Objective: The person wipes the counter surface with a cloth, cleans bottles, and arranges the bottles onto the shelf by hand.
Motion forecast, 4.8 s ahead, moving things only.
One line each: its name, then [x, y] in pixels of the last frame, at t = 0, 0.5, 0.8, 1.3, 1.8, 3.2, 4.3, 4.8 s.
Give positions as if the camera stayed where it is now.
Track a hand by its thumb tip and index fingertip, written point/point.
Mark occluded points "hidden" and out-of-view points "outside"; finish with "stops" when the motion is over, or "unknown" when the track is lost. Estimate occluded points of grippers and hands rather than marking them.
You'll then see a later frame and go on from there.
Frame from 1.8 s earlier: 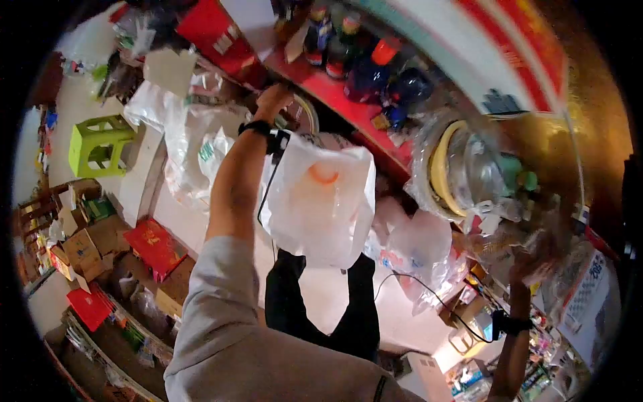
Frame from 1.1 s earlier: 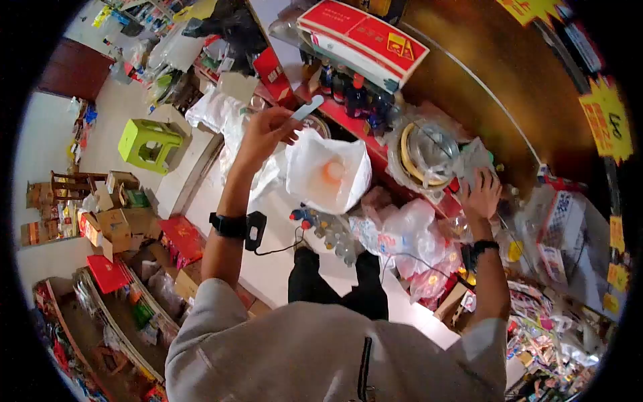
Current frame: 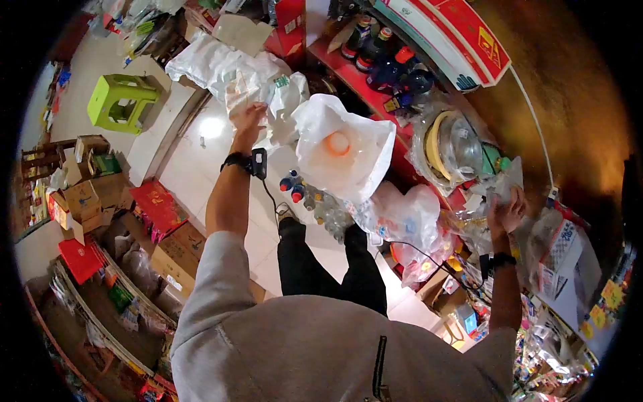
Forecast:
gray cleaning cloth: [505, 184] [516, 183] [510, 177] [422, 183] [411, 276] [374, 310] [376, 317] [432, 273]
flat metal blade: [255, 140] [303, 141] [323, 212] [315, 247] [210, 245] [274, 307] hidden [360, 343]
left hand: [265, 107]/[265, 106] [296, 148]/[300, 150] [325, 221]/[327, 224] [325, 258]/[320, 260] [227, 257]/[214, 257] [275, 319]/[276, 310] [367, 327]/[364, 328] [361, 346]/[354, 346]
right hand: [502, 194]/[517, 185] [502, 198]/[518, 187] [497, 184]/[516, 169] [437, 186]/[432, 168] [439, 265]/[427, 266] [422, 293]/[388, 293] [377, 323]/[375, 304] [458, 270]/[456, 257]

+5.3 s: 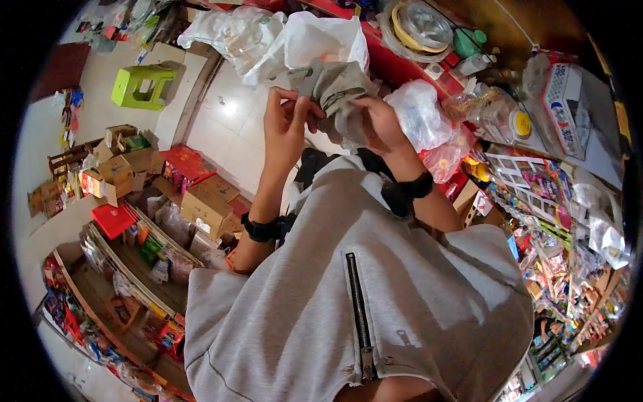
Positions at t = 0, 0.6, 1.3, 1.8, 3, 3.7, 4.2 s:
gray cleaning cloth: [337, 92] [338, 92] [332, 117] [347, 114] [345, 116] [330, 132] [349, 128]
flat metal blade: hidden hidden [309, 110] [321, 110] [311, 105] [279, 86] [324, 122]
left hand: [310, 97]/[303, 99] [297, 86]/[292, 83] [312, 84]/[307, 82] [319, 89]/[309, 89] [304, 75]/[297, 81] [265, 60]/[264, 63] [321, 88]/[309, 89]
right hand: [358, 99]/[343, 88] [340, 97]/[342, 81] [341, 106]/[331, 106] [373, 80]/[341, 81] [377, 97]/[355, 88] [341, 120]/[329, 110] [367, 108]/[335, 96]

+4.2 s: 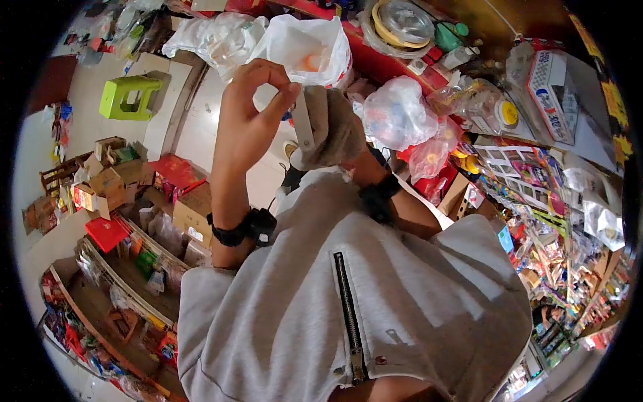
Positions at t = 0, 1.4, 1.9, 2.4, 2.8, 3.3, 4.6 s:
gray cleaning cloth: [330, 127] [314, 132] [323, 124] [321, 99] [328, 101] [307, 98] [400, 79]
flat metal blade: [302, 122] hidden hidden hidden hidden hidden [327, 45]
left hand: [297, 88]/[286, 90] [312, 86]/[306, 86] [306, 95]/[309, 80] [304, 112]/[301, 97] [327, 126]/[321, 115] [312, 127]/[305, 125] [323, 59]/[323, 66]
right hand: [347, 106]/[315, 96] [310, 120]/[302, 107] [320, 107]/[309, 93] [338, 87]/[321, 80] [351, 90]/[328, 89] [317, 92]/[306, 91] [415, 73]/[404, 69]

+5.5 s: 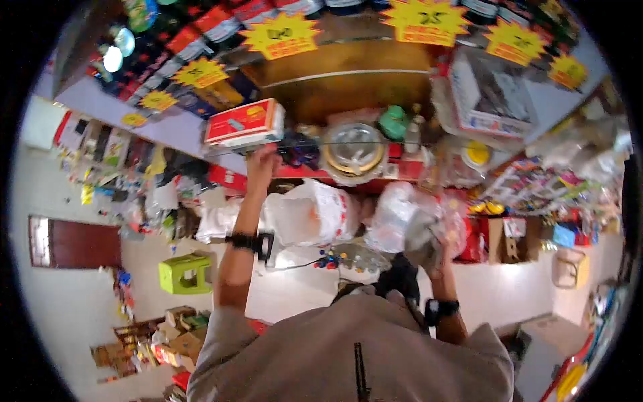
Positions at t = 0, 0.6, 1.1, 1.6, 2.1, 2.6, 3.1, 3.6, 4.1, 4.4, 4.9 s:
gray cleaning cloth: [424, 237] [348, 246] [375, 222] [415, 116] [338, 222] [349, 236] [334, 250] [329, 256] [336, 251] [341, 245] [413, 138]
left hand: [276, 153]/[279, 153] [338, 248]/[336, 245] [330, 235]/[333, 229] [342, 255]/[348, 253] [309, 255]/[313, 248] [312, 276]/[311, 272] [326, 267]/[318, 262] [301, 275]/[302, 272] [251, 305]/[253, 314] [252, 316]/[249, 318] [262, 305]/[263, 313]
right hand: [439, 232]/[429, 226] [380, 220]/[352, 228] [374, 216]/[374, 207] [417, 135]/[416, 118] [353, 214]/[348, 213] [366, 226]/[353, 224] [352, 239]/[338, 236] [343, 245]/[330, 240] [348, 241]/[340, 236] [354, 234]/[346, 228] [423, 146]/[421, 137]

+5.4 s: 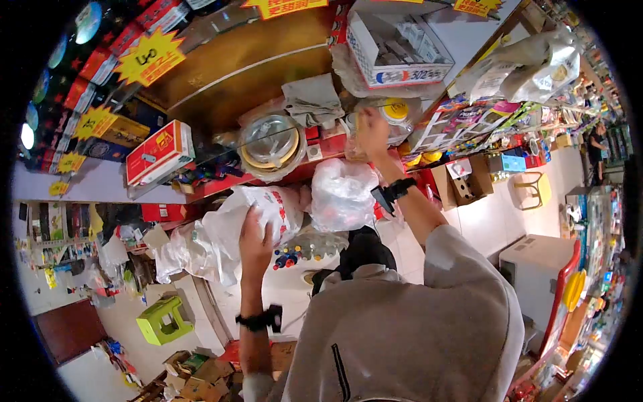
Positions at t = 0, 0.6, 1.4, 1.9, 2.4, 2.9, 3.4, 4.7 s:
gray cleaning cloth: [312, 99] [311, 90] [300, 64] [239, 87] [200, 104] [281, 80] [222, 118] [220, 147]
left hand: [273, 223]/[260, 204] [338, 98]/[321, 79] [320, 62]/[310, 49] [253, 79]/[242, 69] [211, 93]/[195, 92] [303, 77]/[287, 63] [239, 112]/[224, 102] [237, 151]/[226, 134]
right hand: [355, 118]/[359, 113] [382, 95]/[383, 98] [385, 116]/[389, 115] [379, 118]/[385, 115] [383, 120]/[389, 118] [378, 114]/[382, 112] [375, 117]/[380, 114] [378, 119]/[384, 115]

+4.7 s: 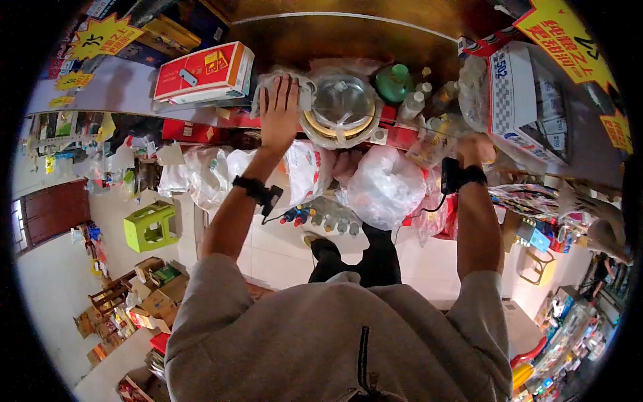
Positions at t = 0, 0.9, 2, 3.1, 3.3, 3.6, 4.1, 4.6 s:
gray cleaning cloth: [283, 93] [296, 95] [333, 102] [257, 258] [253, 276] [252, 292] [291, 282] [352, 248]
left hand: [304, 108]/[299, 83] [308, 106]/[316, 88] [349, 111]/[359, 90] [235, 259]/[251, 246] [224, 284]/[245, 262] [233, 302]/[242, 286] [275, 283]/[284, 277] [341, 260]/[342, 247]
right hand: [466, 148]/[474, 148] [466, 152]/[473, 151] [465, 146]/[472, 147] [467, 132]/[476, 132] [465, 135]/[473, 135] [427, 179]/[427, 176] [307, 280]/[303, 269] [366, 248]/[363, 230]

